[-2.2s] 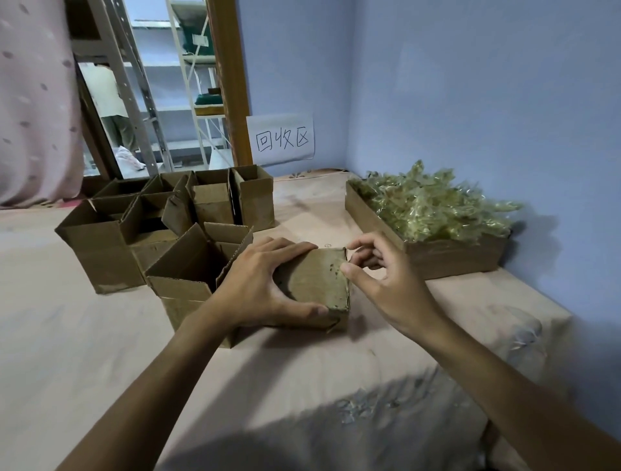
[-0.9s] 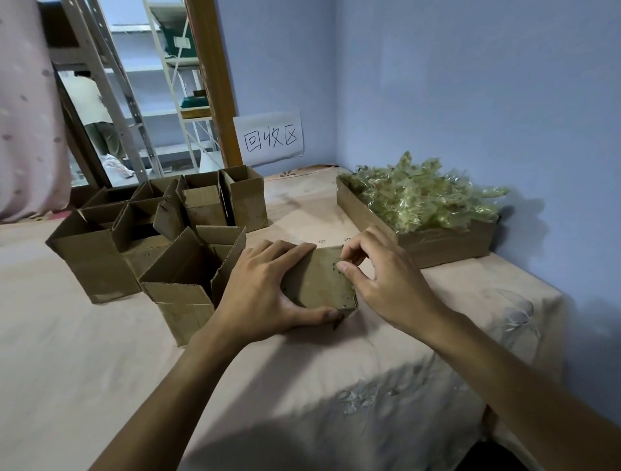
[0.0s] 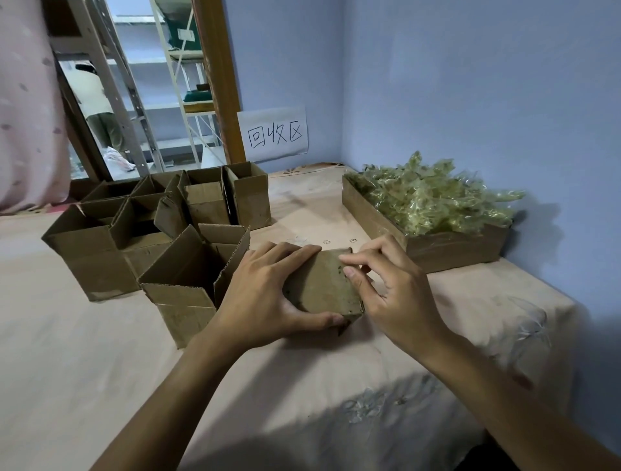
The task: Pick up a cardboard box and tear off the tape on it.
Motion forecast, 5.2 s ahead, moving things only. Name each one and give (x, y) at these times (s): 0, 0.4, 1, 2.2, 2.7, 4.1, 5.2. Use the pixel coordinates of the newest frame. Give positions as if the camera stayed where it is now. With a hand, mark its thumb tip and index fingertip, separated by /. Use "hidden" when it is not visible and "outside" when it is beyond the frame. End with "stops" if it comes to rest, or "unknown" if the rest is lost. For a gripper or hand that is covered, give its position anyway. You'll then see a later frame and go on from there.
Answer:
left hand: (344, 320)/(321, 249) (343, 320)/(320, 250) (341, 322)/(319, 251) (342, 315)/(323, 248) (341, 318)/(324, 249) (335, 318)/(321, 248) (331, 318)/(316, 247)
right hand: (352, 265)/(345, 256) (348, 267)/(346, 266) (353, 271)/(352, 267) (356, 264)/(350, 261) (363, 271)/(355, 272) (360, 280)/(358, 280) (363, 294)/(354, 254)

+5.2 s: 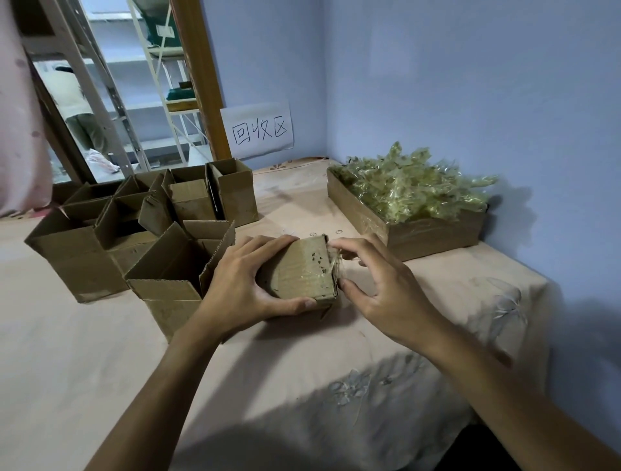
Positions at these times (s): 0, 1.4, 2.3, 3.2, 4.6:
small cardboard box with torn flaps: (294, 276) (316, 280) (312, 281) (316, 278) (300, 284)
strip of yellowish clear tape: (335, 260) (280, 275) (307, 255) (329, 255) (346, 262)
left hand: (312, 303)/(297, 237) (290, 292)/(278, 259) (281, 282)/(284, 245) (279, 279)/(291, 256) (284, 320)/(273, 259)
right hand: (344, 280)/(333, 242) (294, 273)/(285, 263) (305, 262)/(314, 253) (310, 263)/(333, 249) (359, 249)/(351, 247)

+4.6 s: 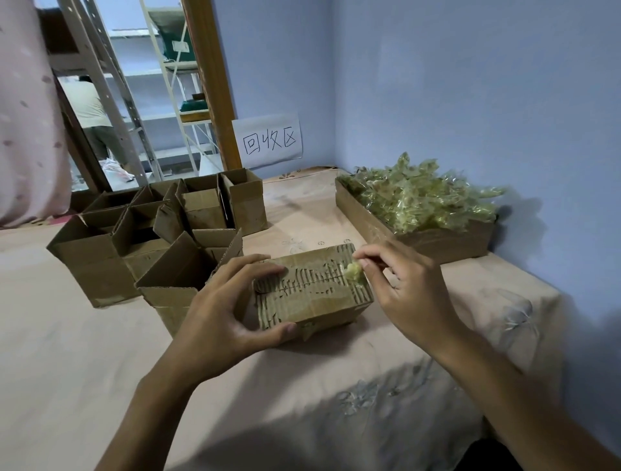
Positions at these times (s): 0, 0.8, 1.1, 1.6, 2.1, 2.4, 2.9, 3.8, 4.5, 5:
small cardboard box with torn flaps: (309, 292) (318, 279) (316, 276) (320, 279) (321, 280) (321, 283) (324, 284) (315, 279) stops
strip of yellowish clear tape: (354, 271) (350, 265) (347, 260) (349, 264) (355, 263) (360, 269) (363, 270) (357, 258) (353, 250) (351, 245)
left hand: (292, 328)/(283, 268) (350, 308)/(333, 251) (345, 306)/(327, 246) (342, 304)/(322, 247) (343, 307)/(323, 247) (343, 312)/(327, 251) (343, 314)/(329, 250) (338, 300)/(325, 244) (332, 293)/(324, 240) (330, 286)/(321, 234)
right hand: (366, 259)/(359, 257) (360, 271)/(353, 251) (348, 262)/(351, 248) (335, 276)/(357, 256) (356, 263)/(356, 259) (364, 266)/(362, 264) (370, 269)/(364, 267) (355, 298)/(345, 278) (344, 283)/(364, 276) (358, 283)/(370, 260)

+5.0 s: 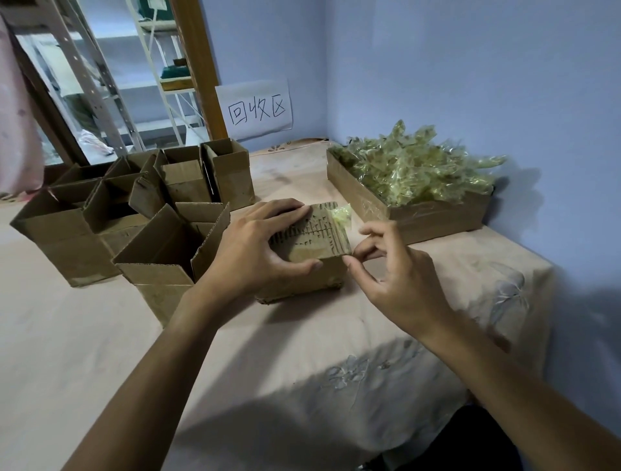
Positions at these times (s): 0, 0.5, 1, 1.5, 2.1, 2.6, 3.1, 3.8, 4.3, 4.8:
left hand: (319, 262)/(310, 206) (319, 263)/(309, 207) (322, 271)/(311, 210) (326, 276)/(312, 217) (326, 277)/(311, 216) (326, 278)/(310, 218) (326, 283)/(311, 222) (322, 286)/(311, 226) (321, 288)/(310, 221) (322, 291)/(309, 221)
right hand: (349, 258)/(362, 233) (363, 248)/(367, 253) (368, 209)/(374, 208) (349, 212)/(363, 204) (344, 227)/(351, 210) (353, 206)/(337, 193) (358, 211)/(345, 199) (345, 227)/(340, 202) (349, 220)/(350, 216) (360, 212)/(362, 217)

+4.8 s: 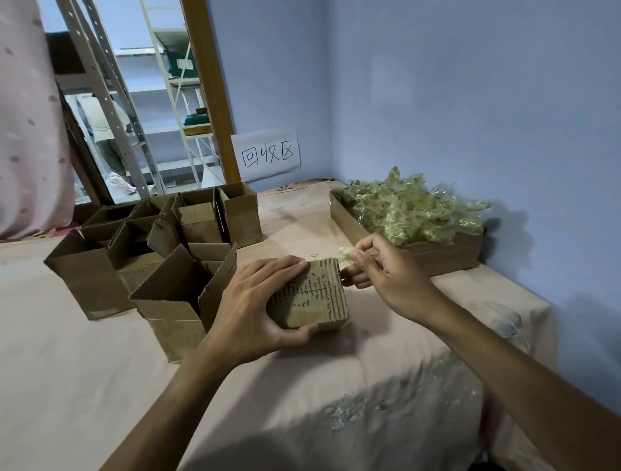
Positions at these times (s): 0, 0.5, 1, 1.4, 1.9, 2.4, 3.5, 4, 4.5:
small cardboard box with torn flaps: (304, 295) (303, 292) (301, 291) (298, 291) (298, 290) (303, 295) (345, 265) (349, 263) (350, 263)
strip of yellowish clear tape: (345, 253) (350, 242) (336, 274) (322, 270) (319, 268) (323, 267) (460, 192) hidden hidden
left hand: (316, 328)/(306, 262) (317, 320)/(305, 258) (315, 309)/(305, 252) (312, 306)/(303, 251) (314, 306)/(303, 254) (323, 315)/(308, 253) (367, 278)/(347, 227) stops
right hand: (353, 253)/(354, 258) (359, 247)/(358, 246) (341, 278)/(328, 264) (323, 262)/(310, 246) (317, 278)/(312, 259) (318, 268)/(324, 264) (467, 185)/(455, 189) (443, 194)/(438, 182) (444, 192)/(442, 194)

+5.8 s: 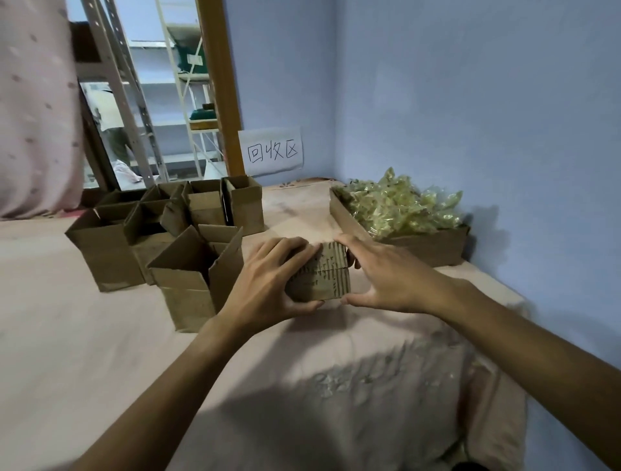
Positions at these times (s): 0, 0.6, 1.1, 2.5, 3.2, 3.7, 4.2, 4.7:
small cardboard box with torn flaps: (312, 273) (314, 271) (317, 281) (317, 286) (316, 287) (307, 289) (328, 288) (321, 291)
left hand: (321, 299)/(312, 240) (308, 304)/(286, 258) (311, 322)/(293, 284) (309, 332)/(287, 275) (307, 303)/(283, 271) (289, 330)/(254, 264) (314, 337)/(307, 292) (311, 336)/(294, 293)
right hand: (339, 297)/(331, 231) (352, 304)/(351, 249) (352, 319)/(352, 270) (327, 295)/(345, 271) (352, 302)/(341, 268) (335, 304)/(342, 253) (361, 268)/(353, 271) (346, 287)/(345, 272)

